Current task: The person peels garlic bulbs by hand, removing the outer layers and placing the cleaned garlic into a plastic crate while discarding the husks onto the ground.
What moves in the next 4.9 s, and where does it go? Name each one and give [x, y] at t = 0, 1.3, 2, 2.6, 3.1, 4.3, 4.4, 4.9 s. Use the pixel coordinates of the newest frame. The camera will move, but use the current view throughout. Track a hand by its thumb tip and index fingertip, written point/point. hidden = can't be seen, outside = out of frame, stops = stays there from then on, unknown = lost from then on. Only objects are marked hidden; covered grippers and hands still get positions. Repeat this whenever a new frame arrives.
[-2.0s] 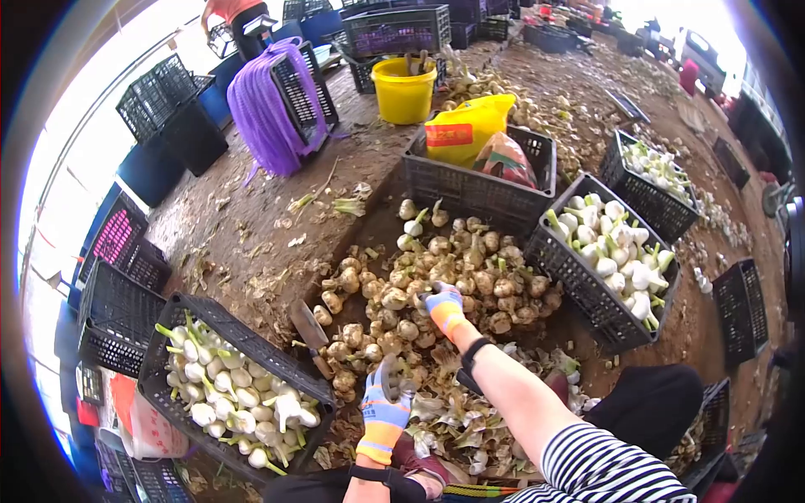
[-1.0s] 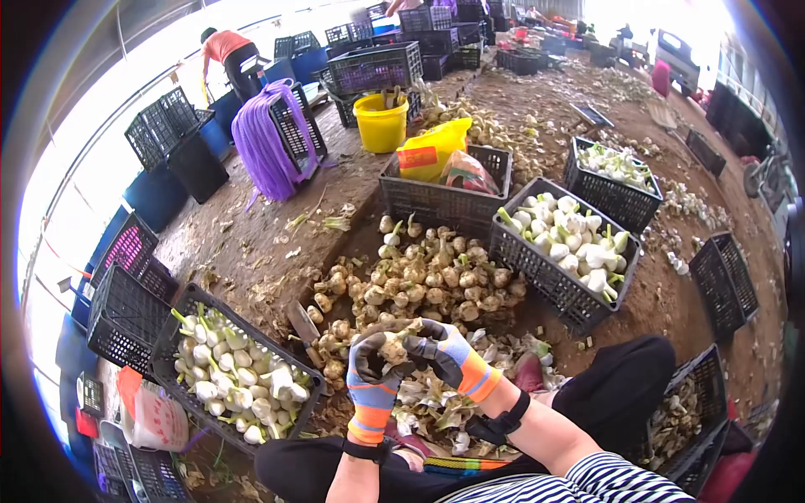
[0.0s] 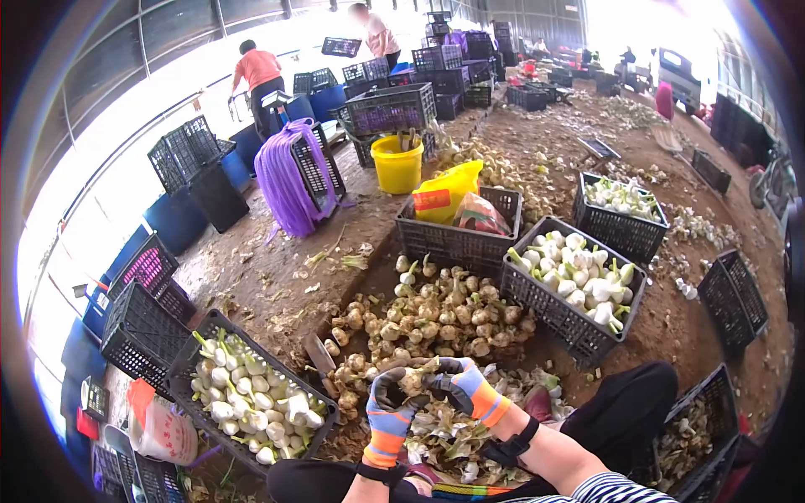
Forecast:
garlic bulb: [411, 381] [410, 383] [399, 388] [407, 389] [394, 382] [423, 365] [411, 375] hidden
left hand: [426, 399]/[401, 372] [403, 385]/[401, 369] [411, 397]/[392, 365] [419, 401]/[398, 368] [396, 390]/[380, 368] [400, 385]/[387, 365] [398, 381]/[389, 364] [353, 380]/[345, 374]
right hand: [427, 380]/[420, 367] [434, 384]/[427, 372] [432, 383]/[429, 362] [422, 393]/[419, 373] [429, 373]/[426, 357] [425, 371]/[424, 366] [419, 383]/[415, 373] [458, 389]/[452, 378]

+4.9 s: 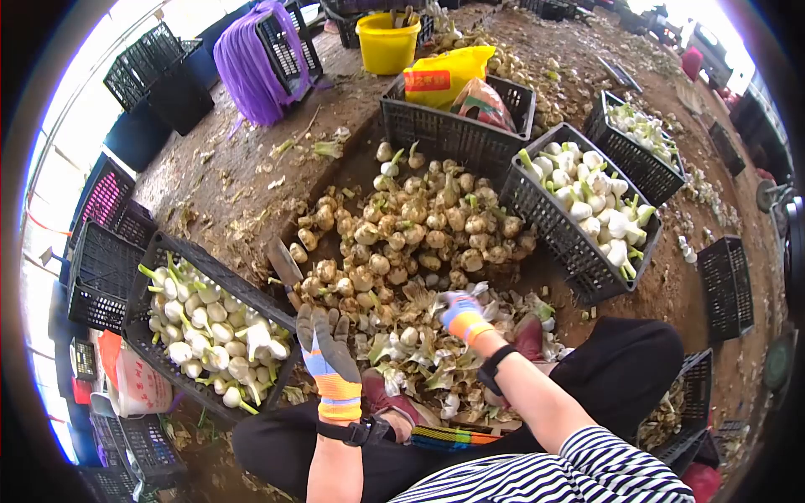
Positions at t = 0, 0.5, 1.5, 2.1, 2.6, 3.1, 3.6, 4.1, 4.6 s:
garlic bulb: [409, 337] [366, 340] [366, 315] [387, 321] [383, 317] [385, 321] [382, 339] [374, 321] [338, 335]
left hand: [317, 317]/[307, 306] [344, 329]/[347, 322] [387, 328]/[351, 302] [417, 347]/[373, 312] [387, 332]/[377, 300] [400, 343]/[378, 303] [416, 365]/[378, 306] [376, 340]/[357, 306] [293, 335]/[312, 303]
right hand: [446, 315]/[439, 300] [382, 316]/[372, 310] [376, 302]/[373, 293] [417, 334]/[403, 314] [420, 330]/[413, 308] [433, 317]/[426, 305] [414, 355]/[403, 326] [406, 344]/[405, 317] [432, 309]/[436, 295]

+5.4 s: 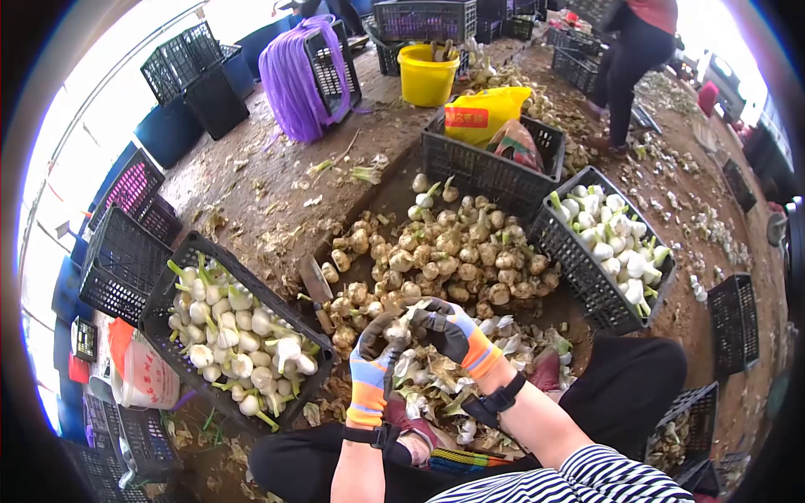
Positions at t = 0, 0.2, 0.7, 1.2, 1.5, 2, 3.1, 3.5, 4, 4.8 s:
garlic bulb: [399, 332] [403, 336] [423, 342] [425, 347] [412, 349] [417, 357] [418, 374] [398, 340] [374, 346] [377, 340]
left hand: [400, 339]/[388, 315] [412, 348]/[390, 319] [432, 361]/[407, 330] [411, 358]/[402, 333] [411, 357]/[394, 326] [426, 367]/[413, 332] [439, 386]/[414, 338] [400, 354]/[380, 329] [370, 354]/[367, 337] [356, 350]/[354, 332]
right hand: [418, 316]/[414, 310] [404, 328]/[410, 322] [439, 349]/[426, 325] [441, 358]/[424, 328] [433, 348]/[428, 326] [444, 358]/[433, 341] [450, 385]/[438, 365] [432, 363]/[421, 343] [422, 330]/[424, 314] [408, 323]/[405, 318]

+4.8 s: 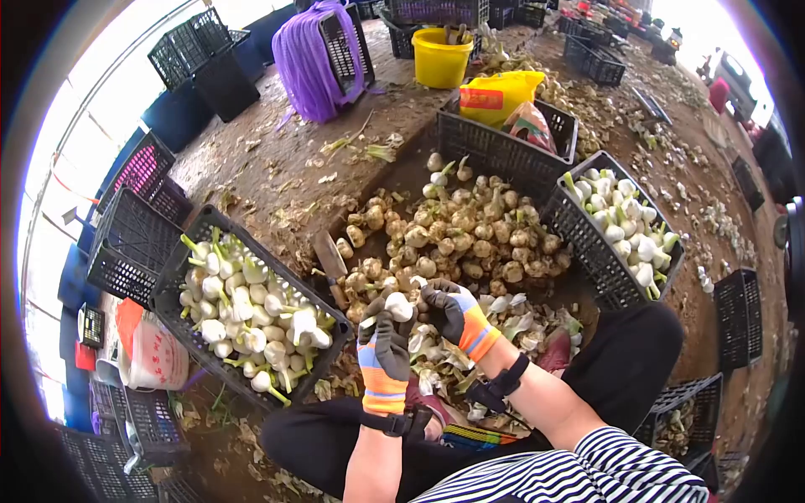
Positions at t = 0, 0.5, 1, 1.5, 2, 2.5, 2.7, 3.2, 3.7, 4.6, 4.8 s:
garlic bulb: hidden hidden hidden [388, 297] [435, 311] [412, 322] [429, 317] [405, 318] [378, 326] [397, 316] [395, 316]
left hand: [378, 316]/[376, 299] [242, 331]/[261, 306] [281, 317]/[281, 303] [400, 312]/[379, 287] [442, 329]/[419, 305] [418, 341]/[401, 294] [445, 344]/[404, 286] [413, 336]/[388, 296] [381, 333]/[366, 301] [403, 330]/[375, 297] [388, 324]/[382, 310]
right hand: [428, 292]/[426, 287] [388, 336]/[375, 323] [364, 336]/[353, 324] [399, 289]/[390, 277] [441, 319]/[429, 291] [486, 333]/[470, 319] [468, 333]/[458, 291] [423, 310]/[421, 304] [426, 283]/[426, 271] [417, 314]/[418, 306] [420, 313]/[420, 298]

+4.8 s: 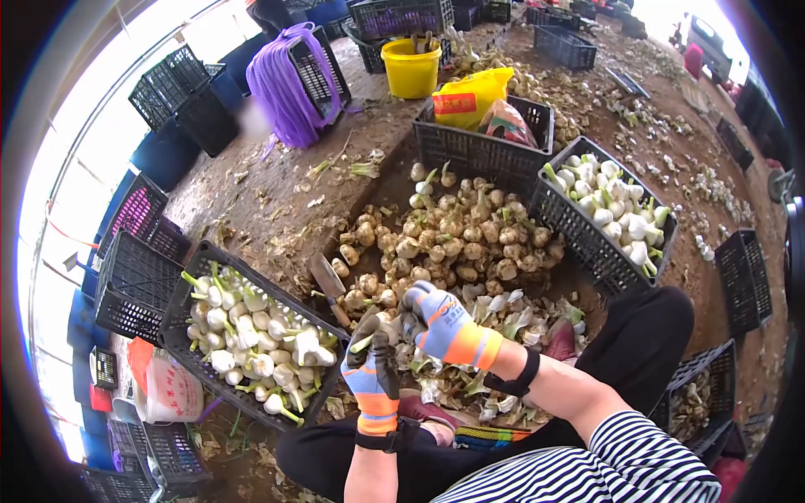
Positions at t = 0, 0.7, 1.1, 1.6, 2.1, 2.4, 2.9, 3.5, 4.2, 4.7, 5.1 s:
garlic bulb: [386, 327] [369, 325] [355, 327] hidden hidden hidden hidden hidden hidden hidden hidden
garlic bulb: hidden hidden hidden [388, 316] [392, 309] [374, 307] [414, 311] [428, 311] [425, 331] stops
left hand: [380, 335]/[374, 322] [357, 334]/[356, 316] [344, 337]/[342, 321] [236, 352]/[248, 323] [342, 324]/[336, 315] [387, 317]/[363, 293] [431, 326]/[397, 300] [428, 324]/[410, 294] [437, 344]/[421, 302] [451, 349]/[425, 296] [451, 348]/[421, 297]
right hand: [409, 321]/[408, 307] [395, 309]/[389, 297] [379, 319]/[373, 306] [412, 323]/[405, 306] [398, 312]/[397, 300] [399, 307]/[395, 291] [420, 305]/[419, 291] [447, 316]/[439, 295] [468, 285]/[466, 272] [461, 337]/[448, 319] [458, 332]/[445, 315]

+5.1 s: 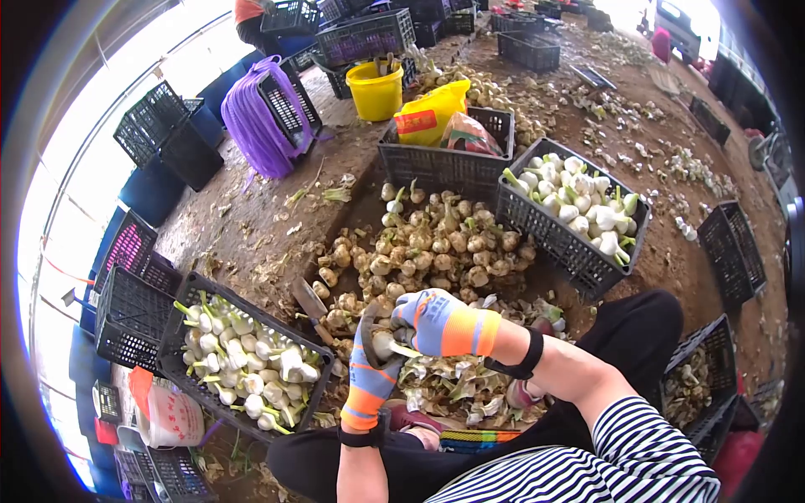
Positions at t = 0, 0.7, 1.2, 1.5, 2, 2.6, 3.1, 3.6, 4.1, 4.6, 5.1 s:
garlic bulb: [384, 343] [388, 348] [371, 326] [359, 326] [365, 332] hidden hidden hidden hidden hidden hidden
garlic bulb: hidden hidden hidden hidden hidden hidden [352, 314] [362, 328] [364, 330] [367, 327] [377, 324]
left hand: [411, 352]/[377, 307] [411, 354]/[381, 309] [364, 333]/[357, 322] [350, 334]/[347, 322] [350, 341]/[347, 327] [233, 352]/[244, 328] [360, 327]/[336, 305] [374, 340]/[348, 318] [379, 342]/[356, 321] [390, 341]/[370, 330] [380, 334]/[366, 314]
right hand: [414, 336]/[401, 322] [410, 341]/[404, 328] [400, 335]/[394, 314] [394, 315]/[402, 300] [389, 296]/[396, 291] [407, 333]/[400, 322] [371, 309]/[368, 304] [367, 320]/[360, 309] [382, 327]/[367, 307] [384, 323]/[373, 305] [403, 324]/[383, 307]

